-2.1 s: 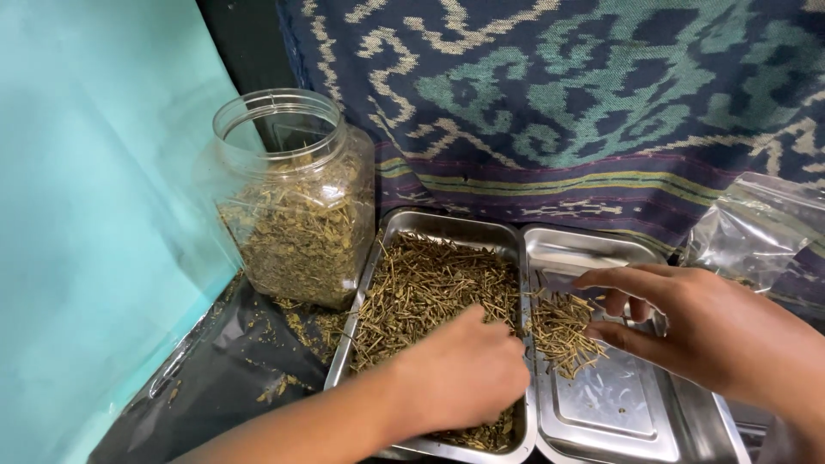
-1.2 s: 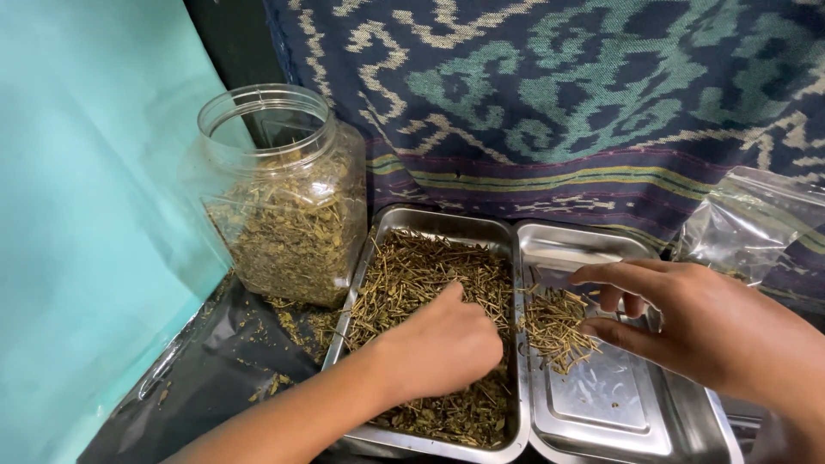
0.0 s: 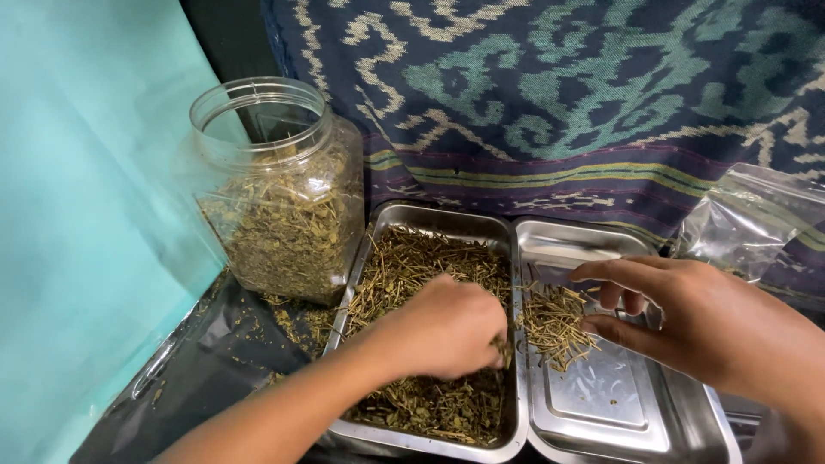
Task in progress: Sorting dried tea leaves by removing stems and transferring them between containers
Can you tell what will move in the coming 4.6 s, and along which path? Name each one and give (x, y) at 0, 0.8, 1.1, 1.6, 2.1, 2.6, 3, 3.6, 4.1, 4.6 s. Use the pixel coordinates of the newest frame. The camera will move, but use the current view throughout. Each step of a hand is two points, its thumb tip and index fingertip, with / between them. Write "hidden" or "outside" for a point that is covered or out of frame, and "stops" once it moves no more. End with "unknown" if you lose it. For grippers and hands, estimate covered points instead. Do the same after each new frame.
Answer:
pinch of dried tea leaves: (500, 351) (458, 171) (299, 53) (278, 131) hidden hidden hidden hidden hidden hidden
pinch of tea stems: hidden hidden hidden hidden hidden hidden hidden (494, 244) (558, 282) hidden
left hand: (500, 368)/(473, 365) (459, 185)/(462, 190) (300, 70)/(274, 54) (252, 94)/(274, 81) (480, 191)/(471, 168) (466, 240)/(455, 225) (470, 250)/(441, 248) (474, 252)/(443, 243) (477, 254)/(456, 230) (475, 251)/(446, 242)
right hand: (586, 331)/(571, 283) (586, 328)/(569, 284) (586, 330)/(570, 283) (588, 330)/(570, 281) (584, 327)/(568, 284) (504, 287)/(491, 257) (475, 271)/(488, 270) (496, 255)/(487, 255) (576, 284)/(560, 285) (496, 289)/(498, 288)

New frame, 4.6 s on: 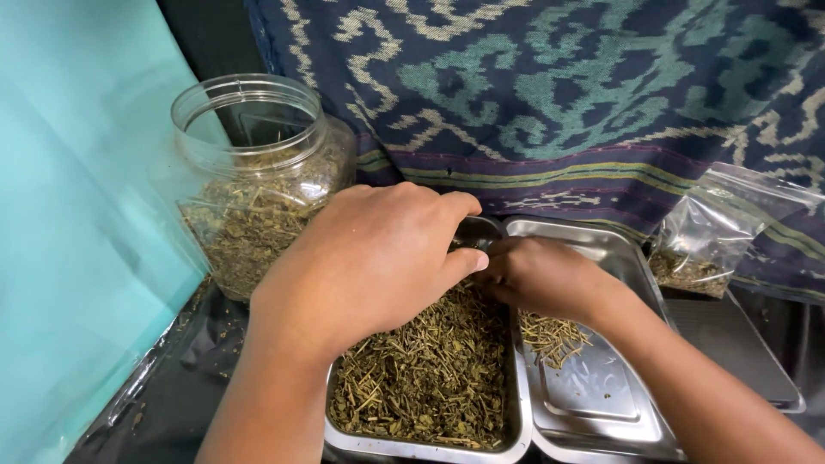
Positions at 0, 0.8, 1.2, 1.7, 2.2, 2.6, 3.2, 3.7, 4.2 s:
left hand: (480, 258)/(448, 249) (444, 254)/(452, 303) (480, 300)/(480, 319) (465, 344)/(458, 362) (432, 307)/(436, 337) (450, 317)/(443, 331) (463, 313)/(447, 322) (425, 279)/(452, 285) (456, 307)/(441, 286)
right hand: (489, 291)/(491, 290) (592, 316)/(571, 278) (575, 330)/(550, 290) (597, 326)/(569, 284) (600, 322)/(578, 279) (598, 324)/(577, 278) (559, 338)/(534, 294) (522, 354)/(506, 331) (482, 354)/(487, 350)

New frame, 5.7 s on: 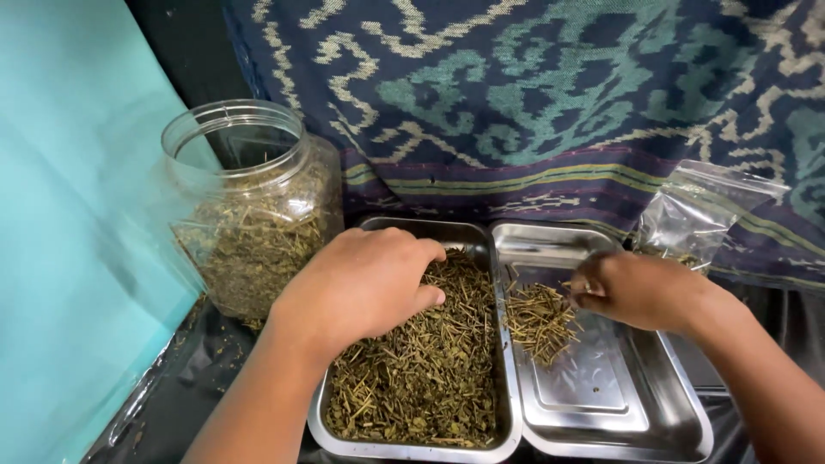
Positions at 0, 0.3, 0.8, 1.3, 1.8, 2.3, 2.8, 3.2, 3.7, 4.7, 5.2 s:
left hand: (437, 294)/(439, 256) (432, 280)/(433, 254) (426, 271)/(429, 247) (436, 278)/(438, 251) (430, 279)/(430, 253) (432, 275)/(430, 247) (417, 275)/(419, 244) (418, 267)/(420, 242) (420, 269)/(419, 241) (446, 249)/(428, 264) (436, 248)/(437, 263)
right hand: (577, 298)/(576, 304) (478, 260)/(469, 247) (450, 257)/(452, 265) (468, 252)/(450, 252) (546, 265)/(535, 271) (583, 280)/(565, 282) (513, 279)/(498, 266) (479, 298)/(479, 291) (466, 291)/(455, 283) (468, 269)/(469, 265) (466, 256)/(479, 256)

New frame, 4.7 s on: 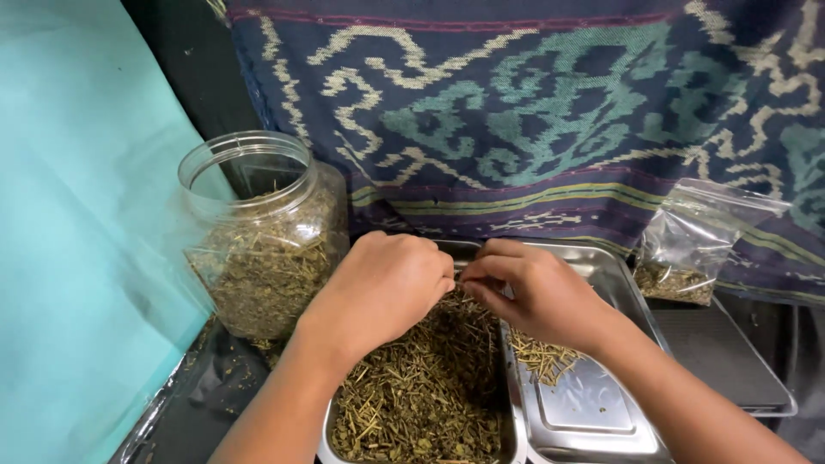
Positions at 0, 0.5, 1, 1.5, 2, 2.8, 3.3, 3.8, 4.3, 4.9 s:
left hand: (446, 272)/(429, 287) (437, 270)/(439, 284) (426, 263)/(427, 276) (448, 266)/(438, 278) (435, 266)/(431, 277) (493, 304)/(488, 298) (476, 292)/(476, 279) (446, 276)/(438, 270) (439, 273)/(448, 270) (436, 269)/(445, 268)
right hand: (469, 291)/(469, 287) (467, 277)/(480, 277) (457, 271)/(465, 268) (474, 271)/(470, 278) (460, 269)/(468, 270) (526, 311)/(509, 292) (570, 327)/(554, 297) (415, 302)/(424, 287) (412, 312)/(412, 303) (430, 311)/(409, 301)

